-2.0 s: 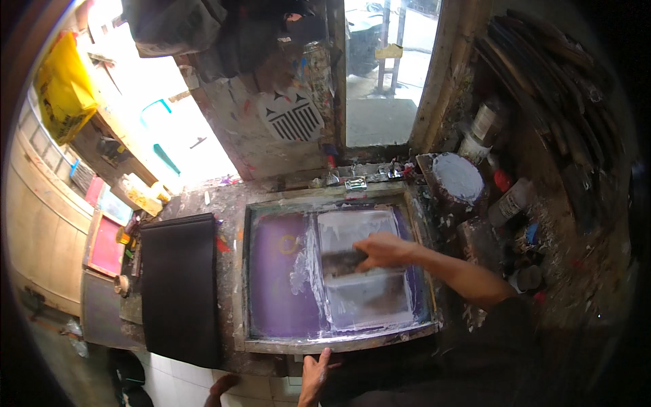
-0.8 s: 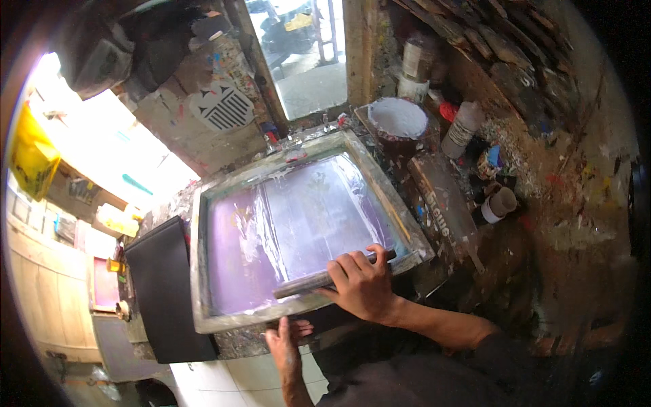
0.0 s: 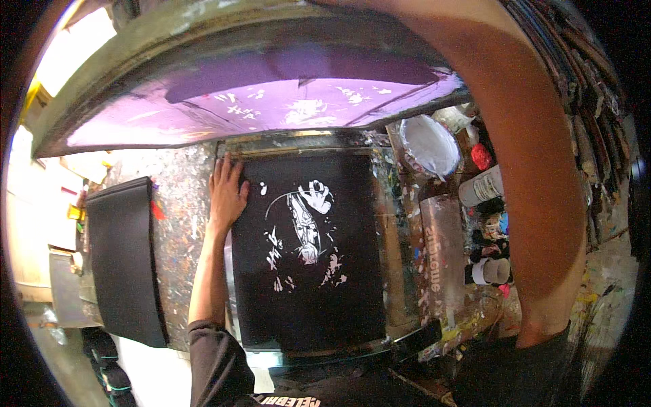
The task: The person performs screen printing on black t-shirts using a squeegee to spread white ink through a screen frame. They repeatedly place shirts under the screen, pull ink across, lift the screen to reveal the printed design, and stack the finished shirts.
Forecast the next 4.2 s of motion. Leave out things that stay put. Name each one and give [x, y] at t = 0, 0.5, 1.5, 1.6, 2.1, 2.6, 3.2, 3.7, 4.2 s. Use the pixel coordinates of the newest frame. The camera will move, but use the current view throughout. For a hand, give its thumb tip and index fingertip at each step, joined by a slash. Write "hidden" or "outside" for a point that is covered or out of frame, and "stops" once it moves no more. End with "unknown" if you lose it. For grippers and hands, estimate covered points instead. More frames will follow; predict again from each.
squeegee: [285, 174] outside outside [255, 12] [311, 285] [299, 177] [300, 194] [313, 298] [301, 197]
wooden screen frame with purple mesh: [270, 94] [249, 106] [262, 114] [266, 130] [277, 236] [277, 241] stops
black fabric piece: [307, 252] [229, 265] [148, 324] [148, 324] [148, 324] hidden hidden hidden hidden
left hand: [242, 182]/[239, 164] [129, 239]/[121, 233] [281, 344]/[264, 314] [283, 344]/[264, 312] [246, 319]/[250, 315] [251, 321]/[257, 322] [270, 211]/[260, 202] [284, 291]/[273, 294] [284, 205]/[267, 192]
right hand: outside outside [205, 12]/outside [200, 44]/[267, 8] [300, 299]/[305, 282] [293, 185]/[295, 182] [319, 207]/[332, 192] [350, 288]/[350, 284] [325, 205]/[337, 192]

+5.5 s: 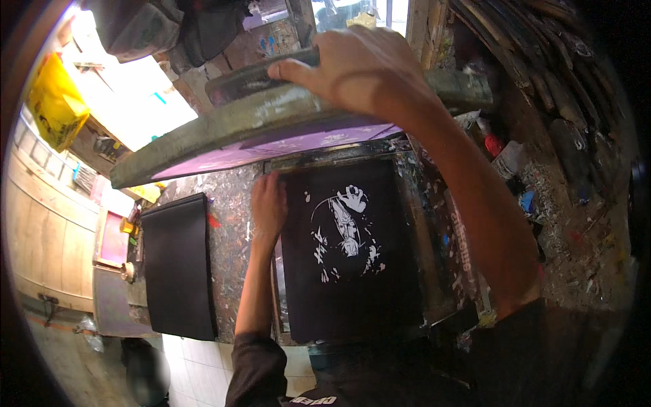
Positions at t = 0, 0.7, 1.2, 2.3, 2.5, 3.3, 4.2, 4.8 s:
squeegee: [290, 69] [305, 38] hidden [346, 280] [351, 276] [337, 204] [344, 238] [349, 296]
wooden screen frame with purple mesh: [290, 132] [290, 113] hidden [316, 238] [319, 240] [319, 240] [319, 240] [325, 241]
black fabric piece: [348, 250] [221, 271] [130, 392] [130, 392] [130, 392] hidden hidden hidden
left hand: [276, 194]/[273, 186] [132, 277]/[131, 275] [350, 335]/[344, 312] [306, 316]/[304, 328] [319, 298]/[304, 277] [321, 215]/[308, 206] [325, 246]/[308, 237] [299, 321]/[278, 307]
right hand: [273, 80]/[334, 72] [268, 48]/[308, 39] unknown

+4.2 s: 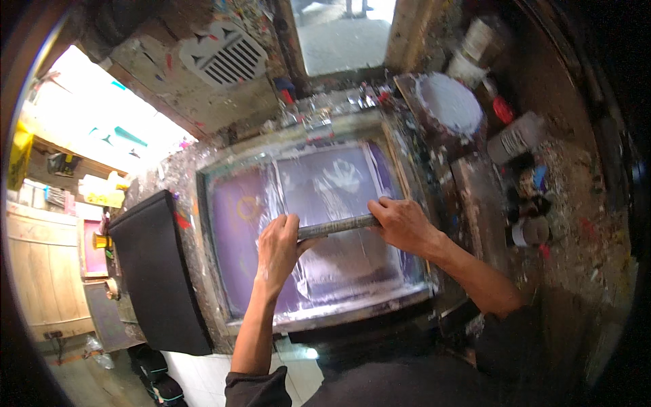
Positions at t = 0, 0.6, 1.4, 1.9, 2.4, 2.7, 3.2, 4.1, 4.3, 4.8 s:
squeegee: [337, 227] [351, 297] outside outside [280, 68] [303, 133] [340, 239] [323, 213] [318, 149] [342, 255]
wooden screen frame with purple mesh: [308, 230] [314, 232] [247, 95] [245, 84] [260, 92] [241, 87] [267, 232] [313, 229] [310, 229] [307, 227]
black fabric piece: hidden hidden [338, 220] [201, 278] [187, 290] [187, 290] [187, 290] hidden hidden hidden
black fabric piece: hidden hidden hidden [367, 272] [361, 248] [348, 242] [352, 313] hidden hidden hidden
left hand: [315, 238]/[294, 231] [297, 322]/[271, 311] [258, 159]/[255, 154] [110, 310]/[110, 312] [307, 315]/[297, 285] [313, 318]/[300, 288] [271, 299]/[257, 284] [295, 317]/[294, 326] [297, 319]/[299, 327] [294, 318]/[302, 324]
right hand: [375, 225]/[377, 212] [354, 306]/[366, 286] outside outside outside outside [346, 239]/[368, 214] [322, 211]/[323, 204] [306, 166]/[312, 154] [337, 258]/[341, 245]

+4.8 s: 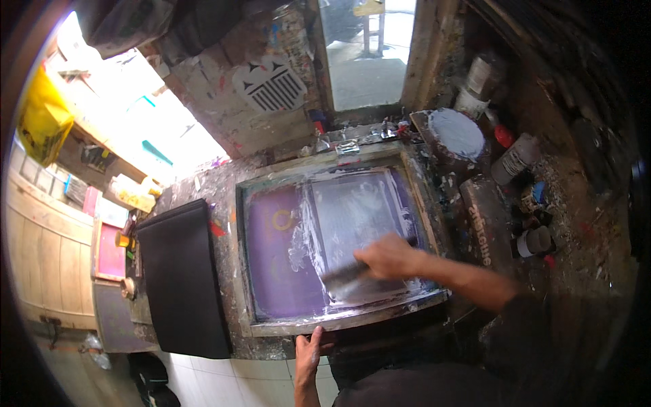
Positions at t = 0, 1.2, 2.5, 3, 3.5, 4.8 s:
squeegee: [366, 266] [379, 291] hidden hidden hidden [372, 281]
wooden screen frame with purple mesh: [334, 244] [331, 223] [298, 120] hidden hidden [336, 243]
left hand: [317, 326]/[324, 333] [284, 326]/[281, 317] [149, 320]/[131, 318] [392, 335]/[384, 311] [393, 331]/[384, 308] [344, 294]/[340, 279]
right hand: [362, 267]/[366, 257] [357, 301]/[387, 278] [274, 32]/[299, 25] unknown

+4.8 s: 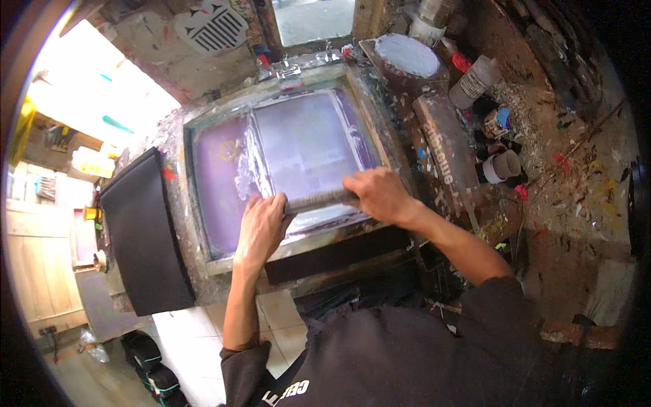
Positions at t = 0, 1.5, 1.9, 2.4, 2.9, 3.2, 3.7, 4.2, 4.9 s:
squeegee: [319, 200] [298, 97] [320, 182] [328, 218] [269, 102] outside outside outside [236, 15]
wooden screen frame with purple mesh: [287, 168] [287, 168] [287, 168] [282, 166] [260, 115] [241, 44] [226, 47] [220, 56] [254, 79]
black fabric piece: hidden hidden hidden hidden [316, 198] [315, 167] [198, 229] [155, 245] [155, 245]
black fabric piece: hidden hidden hidden hidden hidden hidden [311, 166] [325, 170] [319, 183]
left hand: [291, 217]/[283, 200] [279, 106]/[263, 100] [298, 193]/[280, 190] [285, 266]/[253, 243] [190, 189]/[161, 192] [244, 113]/[240, 102] [126, 268]/[123, 272] [292, 273]/[278, 241] [282, 256]/[250, 225]
right hand: [347, 207]/[357, 193] [318, 98]/[320, 85] [361, 174]/[357, 169] [344, 227]/[349, 204] [259, 118]/[307, 79] outside outside outside [220, 31]/[256, 5]

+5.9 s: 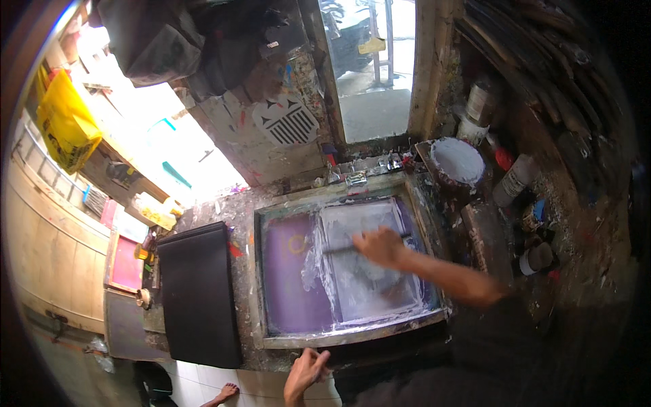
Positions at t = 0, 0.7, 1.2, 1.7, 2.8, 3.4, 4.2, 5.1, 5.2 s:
squeegee: [366, 244] [354, 233] [352, 200] [372, 276] [335, 177] [314, 54] [312, 61] stops
wooden screen frame with purple mesh: [346, 265] [346, 265] [346, 265] [346, 265] [329, 216] [300, 140] stops
black fabric piece: [378, 286] [378, 286] [378, 286] [378, 286] [378, 286] [311, 281] [187, 310] [190, 301] [208, 305]
stack of black fabric: [198, 295] [198, 295] [198, 295] [198, 295] [198, 295] [198, 295] [200, 263] [205, 248] [223, 246]
left hand: [329, 344]/[316, 350] [336, 249]/[326, 240] [340, 218]/[327, 207] [356, 286]/[338, 278] [254, 262]/[229, 262] [250, 285]/[247, 282] [226, 298]/[223, 303] [230, 297]/[229, 288] [265, 295]/[265, 285]
right hand: [361, 247]/[360, 241] [382, 231]/[384, 223] [375, 209]/[383, 199] [403, 274]/[404, 267] [331, 199]/[370, 160] [307, 60]/[348, 53] [310, 60]/[350, 54] [296, 70]/[333, 56] [294, 70]/[327, 55]

